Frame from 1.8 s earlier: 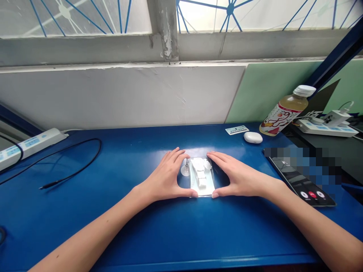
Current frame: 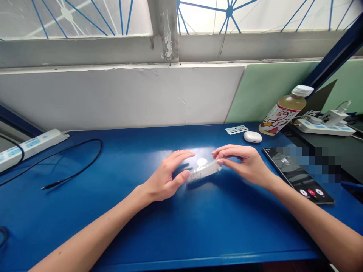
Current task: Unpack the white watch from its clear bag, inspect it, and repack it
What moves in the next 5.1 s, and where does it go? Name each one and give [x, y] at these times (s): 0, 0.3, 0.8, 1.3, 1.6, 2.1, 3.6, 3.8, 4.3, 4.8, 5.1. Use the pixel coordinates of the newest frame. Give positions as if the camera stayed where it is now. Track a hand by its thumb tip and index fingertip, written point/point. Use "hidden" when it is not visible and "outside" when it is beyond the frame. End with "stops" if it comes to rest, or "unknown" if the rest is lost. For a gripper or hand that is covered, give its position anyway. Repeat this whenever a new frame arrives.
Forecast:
white wristwatch: hidden hidden hidden hidden hidden hidden hidden hidden [216, 172] [219, 172] [215, 163]
left hand: [191, 172]/[198, 157] [197, 183]/[197, 154] [197, 192]/[198, 163] [197, 193]/[193, 162] [196, 192]/[193, 162] [196, 191]/[194, 163] [196, 183]/[197, 163] [195, 181]/[195, 163] [195, 183]/[196, 165] [195, 184]/[196, 165] [193, 181]/[194, 163]
right hand: [218, 162]/[217, 163] [216, 158]/[216, 160] [213, 161]/[211, 162] [213, 187]/[206, 162] [209, 178]/[204, 162] [214, 172]/[202, 163] [213, 176]/[210, 172] [218, 173]/[212, 169] [215, 179]/[208, 171] [214, 179]/[210, 171] [220, 167]/[212, 163]

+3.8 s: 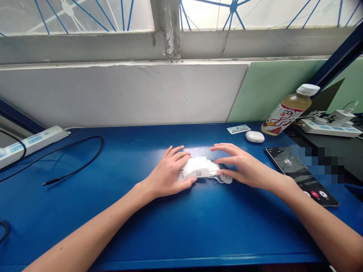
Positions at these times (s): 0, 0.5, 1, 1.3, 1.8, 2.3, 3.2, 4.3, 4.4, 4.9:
white wristwatch: hidden [217, 171] [219, 171] [216, 163] [240, 134] [225, 152] [194, 145] [193, 149] stops
clear plastic bag with card and tag: [199, 168] [198, 170] [199, 172] [198, 169] [199, 170] [201, 174] [210, 176] stops
left hand: [195, 180]/[195, 162] [195, 182]/[196, 164] [195, 183]/[196, 164] [193, 180]/[194, 162] [194, 182]/[194, 162] [198, 182]/[194, 152] [201, 157]/[213, 169] [198, 160]/[212, 169] [198, 161]/[213, 171] [196, 160]/[207, 168]
right hand: [218, 172]/[213, 169] [215, 179]/[208, 170] [215, 179]/[210, 171] [220, 166]/[213, 162] [248, 134]/[237, 132] [226, 153]/[223, 149] [193, 131]/[179, 131] [187, 138]/[176, 138] [187, 139]/[176, 139] [196, 126]/[177, 135]

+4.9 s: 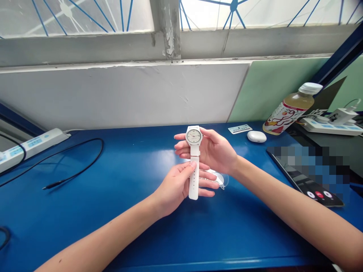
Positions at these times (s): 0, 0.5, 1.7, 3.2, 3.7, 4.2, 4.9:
white wristwatch: [195, 149] [204, 146] [210, 128] [199, 155] [197, 153] [190, 145] [211, 169]
left hand: [199, 161]/[211, 170] [207, 168]/[218, 167] [200, 168]/[205, 152] [208, 165]/[217, 172] [204, 160]/[215, 169] [196, 153]/[204, 159] [201, 174]/[206, 166]
right hand: [198, 127]/[179, 137] [201, 124]/[199, 137] [215, 108]/[213, 115] [204, 116]/[179, 135] [216, 110]/[182, 132] [198, 122]/[183, 132] [220, 179]/[210, 170]

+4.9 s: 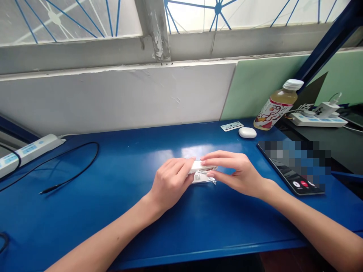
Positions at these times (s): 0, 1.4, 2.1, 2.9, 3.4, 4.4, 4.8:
white wristwatch: [201, 165] [214, 165] [208, 167] hidden hidden hidden hidden
clear plastic bag with card and tag: [201, 177] [201, 171] [200, 171] stops
left hand: [192, 170]/[197, 163] [197, 178]/[198, 162] [197, 180]/[200, 166] [198, 178]/[197, 164] [193, 177]/[198, 164] [200, 191]/[198, 164] [200, 189]/[199, 164]
right hand: [209, 174]/[200, 166] [218, 172]/[209, 166] [215, 170]/[209, 169] [213, 200]/[206, 179] [218, 169]/[214, 165] [213, 173]/[202, 169] [219, 180]/[201, 171]

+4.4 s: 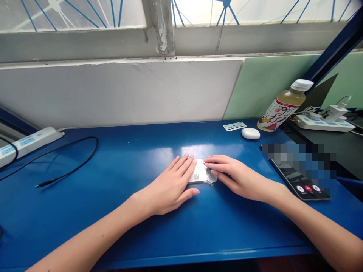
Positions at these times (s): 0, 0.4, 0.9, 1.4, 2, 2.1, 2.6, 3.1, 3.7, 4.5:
white wristwatch: hidden hidden hidden hidden [212, 161] [210, 163] [207, 167] [203, 168] stops
clear plastic bag with card and tag: [198, 172] [198, 172] [199, 172] [199, 168] [206, 166] [207, 168] [206, 174] [203, 176] stops
left hand: [200, 192]/[198, 164] [199, 190]/[199, 164] [195, 185]/[198, 165] [194, 179]/[199, 161] [196, 172]/[201, 160] [199, 172]/[200, 163] [192, 164]/[189, 162] [186, 166]/[188, 167] [199, 198]/[194, 156] [199, 195]/[194, 156]
right hand: [214, 174]/[202, 170] [220, 181]/[201, 171] [214, 179]/[206, 184] [218, 163]/[202, 158] [219, 156]/[214, 151] [216, 155]/[211, 151] [213, 156]/[207, 151] [213, 161]/[209, 152] [214, 193]/[206, 152] [215, 191]/[206, 153]

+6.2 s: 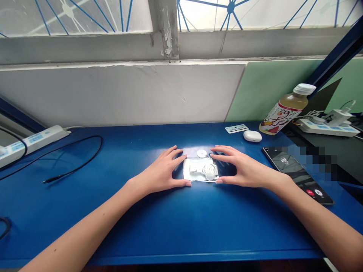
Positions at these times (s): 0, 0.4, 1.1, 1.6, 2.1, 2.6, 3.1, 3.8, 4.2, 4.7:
right hand: [218, 183]/[208, 157] [217, 184]/[209, 157] [221, 170]/[209, 165] [215, 159]/[211, 155] [215, 182]/[209, 153] [215, 182]/[209, 152] [215, 181]/[210, 152] [216, 179]/[210, 151] [215, 179]/[210, 151] [212, 168]/[206, 155]

